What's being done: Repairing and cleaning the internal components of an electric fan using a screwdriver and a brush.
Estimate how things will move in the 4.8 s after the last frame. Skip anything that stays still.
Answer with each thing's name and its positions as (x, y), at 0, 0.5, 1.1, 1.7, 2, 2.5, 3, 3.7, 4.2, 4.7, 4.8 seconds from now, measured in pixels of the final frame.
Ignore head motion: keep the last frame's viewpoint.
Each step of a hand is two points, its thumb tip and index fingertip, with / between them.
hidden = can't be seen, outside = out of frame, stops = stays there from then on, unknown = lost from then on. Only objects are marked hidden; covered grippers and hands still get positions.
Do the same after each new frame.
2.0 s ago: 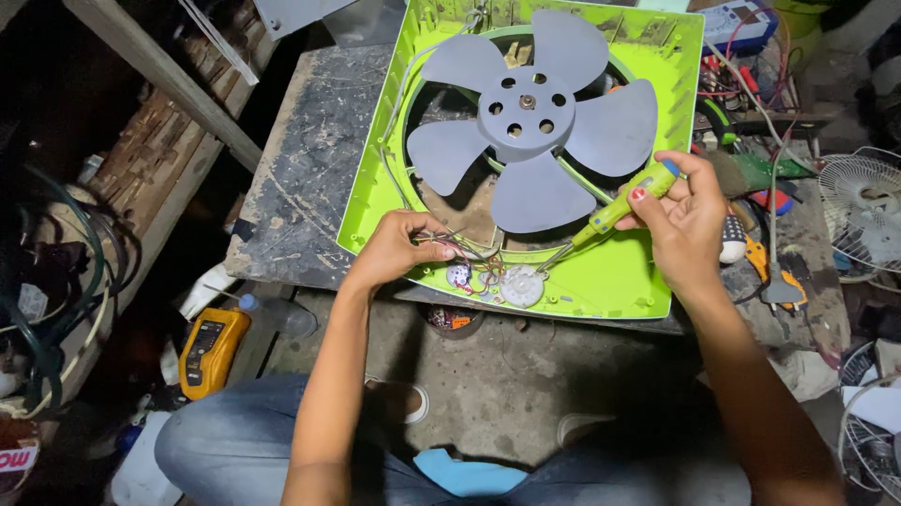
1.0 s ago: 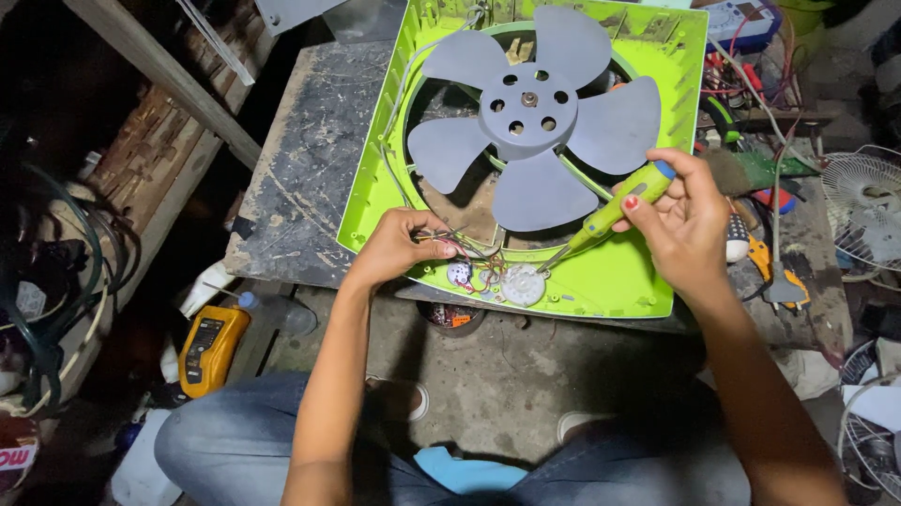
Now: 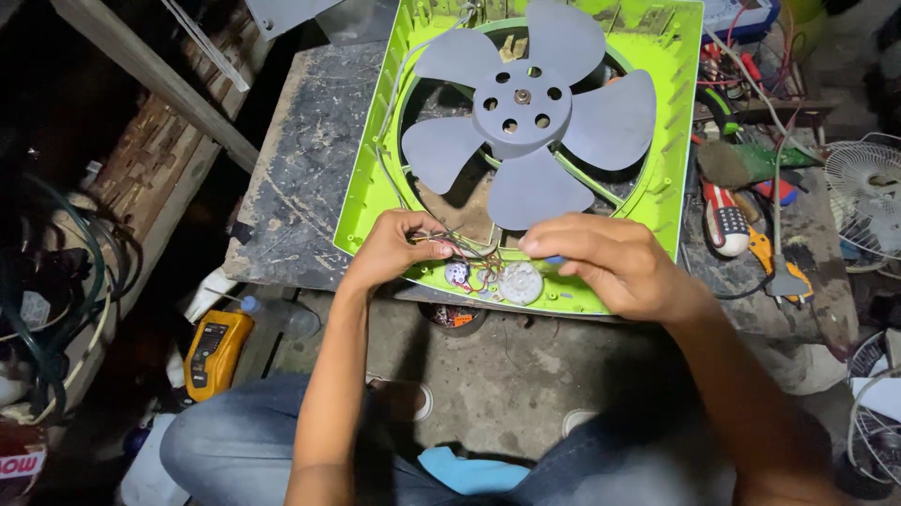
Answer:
green screwdriver with blue cap: (553, 263) (566, 228) (567, 231) (574, 226) (576, 227) (563, 217) (554, 226) (568, 226) (564, 216) (552, 222) (549, 222)
left hand: (458, 258)/(450, 240) (458, 259)/(450, 239) (457, 258)/(449, 241) (457, 257)/(450, 239) (455, 259)/(447, 240) (458, 259)/(448, 240) (455, 258)/(448, 240) (457, 257)/(449, 238) (460, 255)/(459, 228) (564, 257)/(563, 244) (566, 256)/(557, 254)
right hand: (556, 265)/(525, 247) (576, 220)/(559, 189) (583, 231)/(576, 217) (575, 242)/(582, 213) (577, 214)/(595, 200) (572, 206)/(573, 200) (556, 228)/(552, 203) (601, 194)/(585, 200) (581, 183)/(569, 186) (567, 190)/(534, 199) (546, 200)/(537, 177)

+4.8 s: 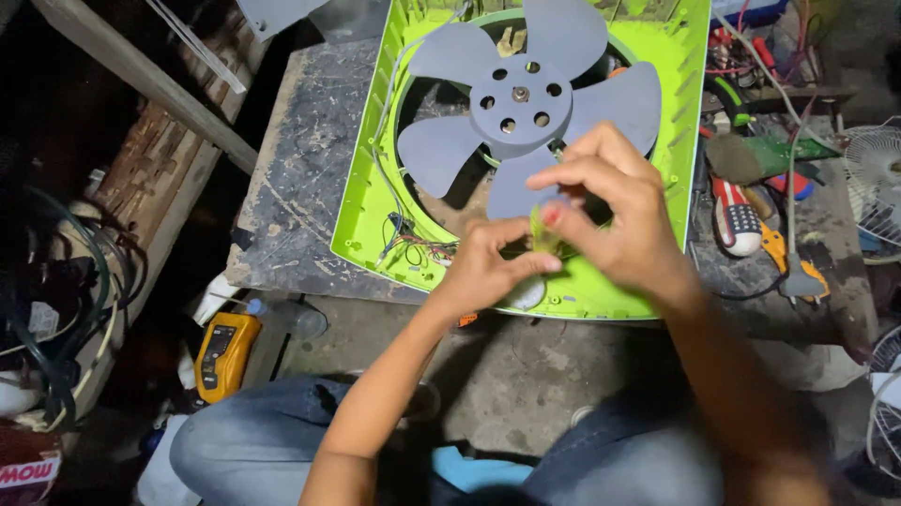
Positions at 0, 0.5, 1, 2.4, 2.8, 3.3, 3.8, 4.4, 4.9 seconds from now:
green screwdriver with blue cap: (546, 228) (550, 223) (557, 230) (579, 204) (616, 190) (598, 203) (743, 178) (649, 285) (635, 318)
metal screwdriver shaft: (540, 265) (543, 264) (543, 267) (542, 256) (565, 273) (538, 286) (529, 314) (436, 306) (414, 332)
left hand: (565, 262)/(556, 259) (552, 237)/(559, 220) (565, 249)/(573, 215) (553, 275)/(563, 238) (571, 292)/(576, 301) (540, 310)/(540, 330) (510, 362)/(516, 375) (486, 332)/(479, 312) (478, 344)/(462, 328)
right hand: (541, 207)/(533, 182) (557, 203)/(547, 183) (570, 215)/(558, 208) (585, 184)/(596, 161) (636, 143)/(624, 119) (622, 157)/(614, 133) (807, 124)/(787, 98) (688, 270)/(709, 236) (697, 329)/(729, 272)

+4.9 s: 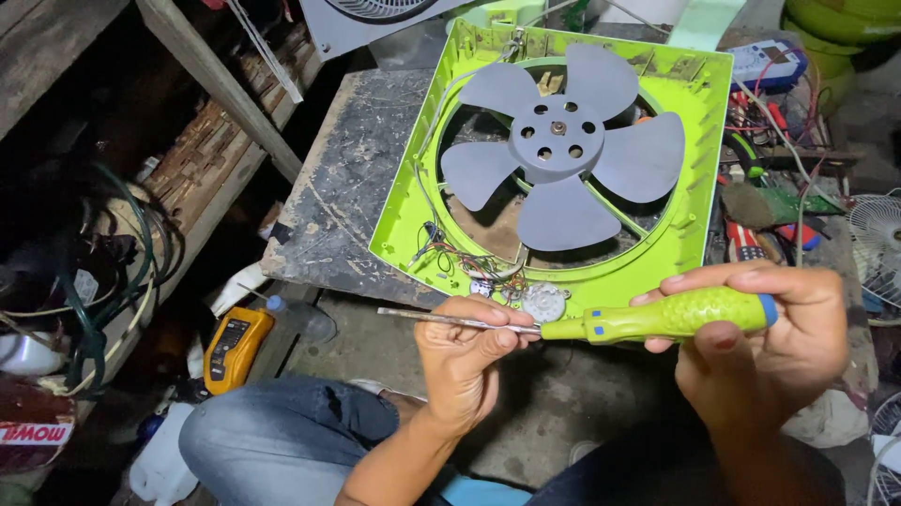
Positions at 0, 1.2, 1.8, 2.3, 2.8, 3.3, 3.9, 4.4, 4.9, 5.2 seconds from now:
green screwdriver with blue cap: (664, 318) (592, 313) (643, 250) (626, 270) (625, 272) (625, 277) (645, 277) (606, 284) (574, 284) (581, 285)
metal screwdriver shaft: (458, 320) (458, 324) (546, 266) (537, 274) (539, 267) (542, 275) (558, 289) (527, 291) (503, 288) (506, 294)
left hand: (515, 336)/(501, 322) (337, 308)/(441, 194) (475, 285)/(474, 245) (484, 257)/(472, 245) (482, 263)/(466, 257) (479, 266)/(467, 261) (481, 265)/(466, 260) (481, 260)/(468, 260) stops
right hand: (723, 324)/(750, 285) (609, 301)/(620, 295) (651, 243)/(659, 234) (632, 263)/(644, 256) (634, 267)/(645, 262) (631, 272)/(643, 268) (650, 268)/(667, 267) (603, 288)/(634, 250) (579, 291)/(588, 269) (590, 286)/(598, 268)

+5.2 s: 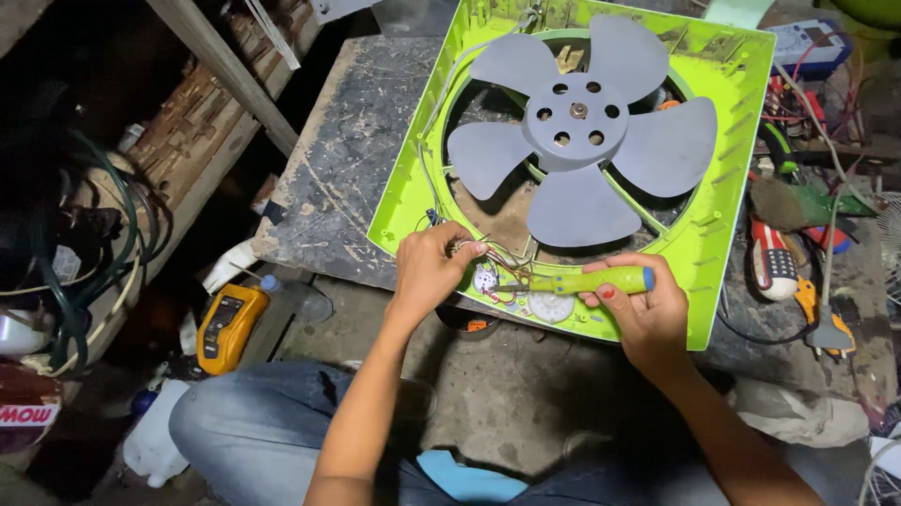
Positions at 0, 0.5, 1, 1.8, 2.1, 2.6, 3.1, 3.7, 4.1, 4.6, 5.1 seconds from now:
green screwdriver with blue cap: (591, 282) (593, 278) (602, 277) (609, 290) (575, 312) (584, 312) (590, 311) (642, 268) stops
metal screwdriver shaft: (511, 288) (515, 279) (517, 274) (532, 287) (516, 282) (516, 284) (523, 289) (553, 277) stops
bundle of thin fan wires: (494, 254) (494, 255) (494, 254) (494, 255) (494, 256) (494, 255) (495, 255) (490, 272) stops
left hand: (484, 249)/(469, 248) (485, 248)/(469, 250) (484, 248)/(468, 249) (486, 248)/(468, 250) (484, 247)/(469, 248) (484, 249)/(467, 249) (484, 250)/(467, 251) (476, 270)/(476, 264) (473, 274)/(475, 268) (485, 270)/(476, 268) (481, 281)/(471, 268)
right hand: (602, 285)/(611, 266) (604, 280)/(614, 261) (618, 277)/(628, 259) (616, 289)/(634, 273) (561, 326)/(586, 302) (572, 324)/(597, 302) (577, 319)/(603, 299) (656, 263)/(666, 252) (650, 271)/(660, 252) stops

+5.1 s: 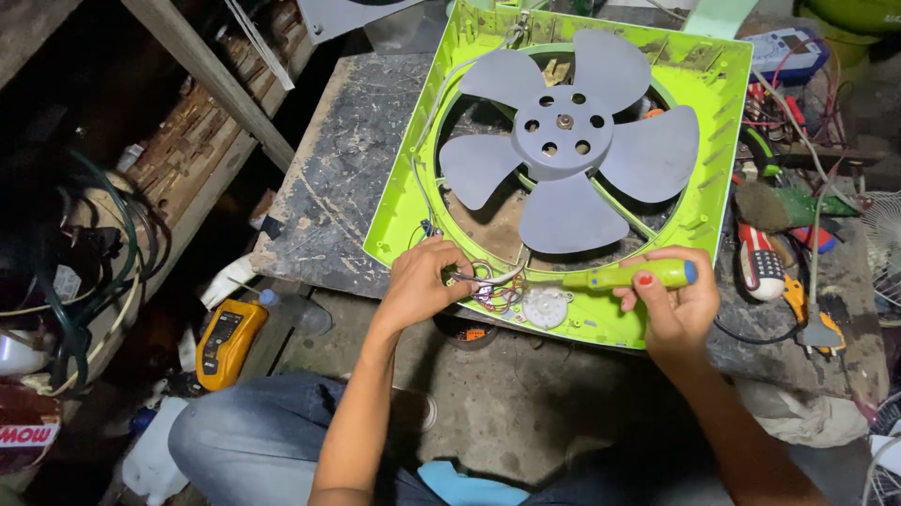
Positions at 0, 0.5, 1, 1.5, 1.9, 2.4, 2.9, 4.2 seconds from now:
green screwdriver with blue cap: (628, 277) (606, 294) (612, 282) (596, 285) (582, 292) (578, 296) (593, 291) (503, 224)
metal screwdriver shaft: (541, 282) (529, 296) (532, 268) (517, 274) (506, 281) (501, 293) (511, 289) (441, 233)
bundle of thin fan wires: (486, 281) (488, 281) (486, 282) (483, 280) (485, 280) (484, 282) (479, 276) (452, 264)
left hand: (475, 289)/(465, 277) (474, 289)/(465, 278) (473, 292)/(466, 277) (470, 292)/(467, 274) (472, 286)/(475, 261) (470, 272)/(470, 270) (433, 264)/(449, 230) (419, 241)/(426, 214)
right hand: (645, 275)/(654, 259) (612, 297)/(626, 279) (621, 283)/(638, 266) (602, 293)/(621, 275) (586, 300)/(602, 280) (581, 303)/(596, 283) (603, 294)/(616, 274) (504, 224)/(517, 205)

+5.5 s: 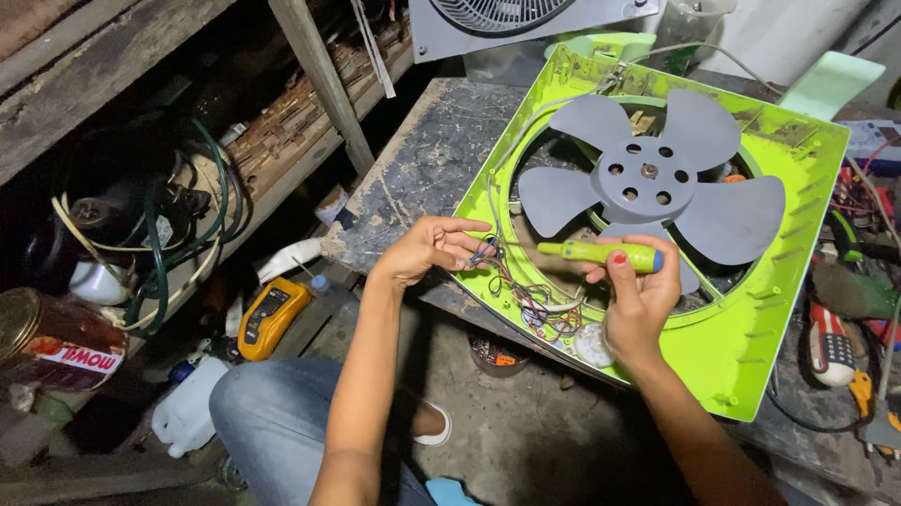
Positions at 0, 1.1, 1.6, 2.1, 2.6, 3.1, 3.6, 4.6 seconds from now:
left hand: (462, 271)/(488, 227) (462, 272)/(489, 236) (463, 272)/(489, 238) (474, 272)/(489, 245) (476, 263)/(488, 250) stops

